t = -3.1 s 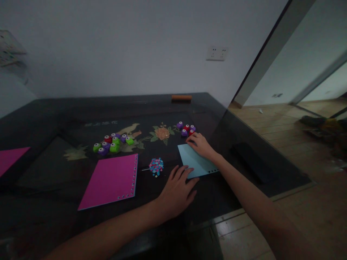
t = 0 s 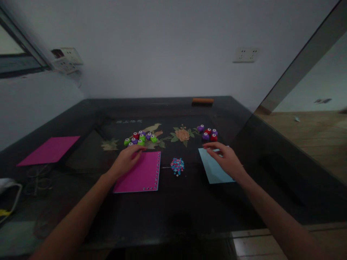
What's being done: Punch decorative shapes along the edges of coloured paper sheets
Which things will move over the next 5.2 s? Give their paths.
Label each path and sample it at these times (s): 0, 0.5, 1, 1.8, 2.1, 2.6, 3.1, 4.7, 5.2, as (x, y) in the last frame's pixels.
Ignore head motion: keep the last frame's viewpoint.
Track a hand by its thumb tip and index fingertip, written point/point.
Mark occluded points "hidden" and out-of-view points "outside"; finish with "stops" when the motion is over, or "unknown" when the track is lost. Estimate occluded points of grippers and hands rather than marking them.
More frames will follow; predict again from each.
magenta paper sheet with punched edges: (141, 171) (141, 171) (140, 170) (141, 163) (149, 150) (151, 147) (149, 147) (108, 123) (89, 123)
left hand: (142, 152)/(147, 149) (146, 163)/(148, 152) (146, 164)/(148, 152) (134, 146)/(134, 144) (141, 157)/(141, 163) (146, 163)/(143, 173) (148, 164)/(147, 172) (124, 140)/(124, 147) (114, 136)/(113, 138)
right hand: (207, 150)/(203, 147) (155, 161)/(157, 149) (158, 159)/(156, 153) (158, 148)/(161, 152) (166, 136)/(169, 139) (167, 132)/(170, 134) (166, 131)/(168, 133) (163, 133)/(163, 139) (135, 133)/(136, 132)

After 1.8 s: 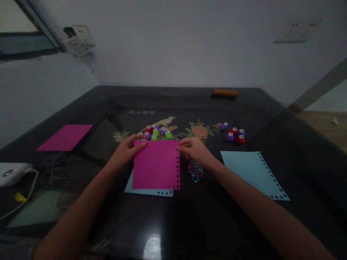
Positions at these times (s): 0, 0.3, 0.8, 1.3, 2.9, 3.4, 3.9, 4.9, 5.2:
magenta paper sheet with punched edges: (156, 165) (167, 151) (170, 148) (168, 148) (121, 115) (98, 114) (103, 116) (175, 143) (176, 144)
red mini craft punch: (149, 129) (149, 129) (149, 129) (149, 129) (149, 129) (149, 129) (163, 138) (211, 167) (210, 169)
left hand: (148, 143)/(147, 140) (156, 157)/(155, 163) (162, 165)/(157, 175) (163, 167)/(162, 175) (138, 136)/(138, 144) (127, 131)/(126, 133) (130, 132)/(131, 136) (190, 164)/(191, 177) (190, 168)/(191, 183)
right hand: (175, 148)/(179, 152) (186, 135)/(189, 139) (190, 130)/(192, 134) (189, 130)/(190, 132) (184, 132)/(183, 138) (148, 126)/(149, 125) (145, 126)/(146, 124) (212, 169)/(207, 159) (208, 173)/(204, 162)

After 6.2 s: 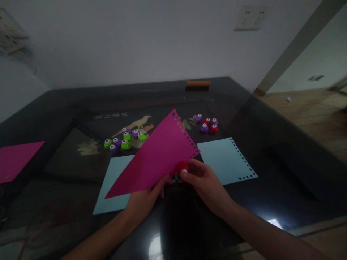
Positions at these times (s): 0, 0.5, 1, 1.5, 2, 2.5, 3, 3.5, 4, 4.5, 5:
left hand: (166, 176)/(160, 196) (167, 175)/(165, 191) (166, 175)/(166, 189) (168, 175)/(168, 190) stops

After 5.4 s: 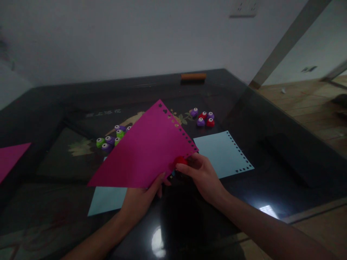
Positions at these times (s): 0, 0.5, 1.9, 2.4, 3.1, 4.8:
magenta paper sheet with punched edges: (147, 149) (144, 147) (169, 232) (164, 239) (161, 243) (164, 246)
red mini craft punch: (181, 163) (179, 163) (181, 188) (184, 210) (186, 216) (187, 216)
left hand: (163, 172)/(165, 185) (162, 171)/(162, 186) (152, 196)/(166, 192) (152, 207)/(165, 201) (149, 205)/(165, 206) (150, 210)/(167, 209)
right hand: (175, 166)/(175, 156) (175, 168)/(174, 153) (186, 206)/(176, 173) (194, 225)/(182, 201) (202, 237)/(185, 222) (201, 226)/(183, 226)

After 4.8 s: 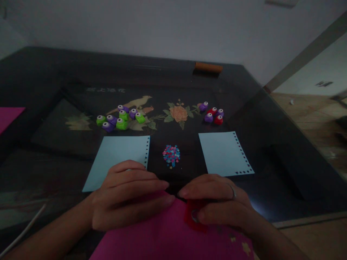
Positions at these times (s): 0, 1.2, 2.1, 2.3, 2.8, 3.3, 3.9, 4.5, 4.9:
magenta paper sheet with punched edges: (165, 238) (165, 239) (164, 239) (164, 239) (164, 240) (164, 239) (180, 217) (174, 216) (177, 216)
red mini craft punch: (196, 215) (197, 220) (199, 223) (199, 223) (200, 223) (201, 224) (193, 200) (193, 195) (193, 196)
left hand: (152, 199)/(171, 202) (152, 201)/(171, 205) (156, 199)/(171, 201) (156, 202)/(172, 203) (157, 200)/(172, 203) (159, 198)/(175, 198) (165, 188)/(165, 177) (163, 185)/(165, 180) (164, 186)/(168, 180)
right hand: (211, 227)/(193, 226) (206, 232)/(198, 230) (212, 243)/(195, 230) (213, 240)/(196, 231) (213, 243)/(196, 231) (213, 241)/(200, 232) (198, 211)/(192, 207) (199, 204)/(190, 200) (198, 201)/(189, 197)

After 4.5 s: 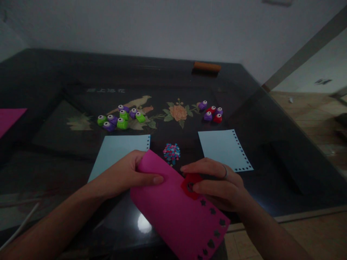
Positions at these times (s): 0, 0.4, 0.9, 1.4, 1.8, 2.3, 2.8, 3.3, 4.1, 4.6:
magenta paper sheet with punched edges: (175, 209) (177, 209) (175, 210) (175, 209) (172, 207) (173, 200) (174, 214) (172, 217) (167, 196) (166, 200)
red mini craft punch: (192, 186) (192, 187) (194, 189) (195, 189) (198, 181) (205, 138) (214, 117) (198, 114) (200, 117) (200, 117)
left hand: (163, 180)/(166, 176) (165, 181)/(168, 176) (165, 181)/(167, 177) (166, 181)/(168, 177) (164, 179)/(163, 175) (171, 169)/(170, 161) (174, 179)/(173, 169) (173, 186)/(172, 173) (168, 168)/(164, 158) (160, 167)/(156, 145)
right hand: (198, 196)/(189, 192) (197, 194)/(188, 190) (200, 196)/(193, 194) (201, 197)/(195, 195) (200, 190)/(196, 188) (197, 148)/(204, 133) (207, 123)/(212, 111) (198, 117)/(196, 115) (186, 168)/(185, 172) (186, 174)/(186, 177)

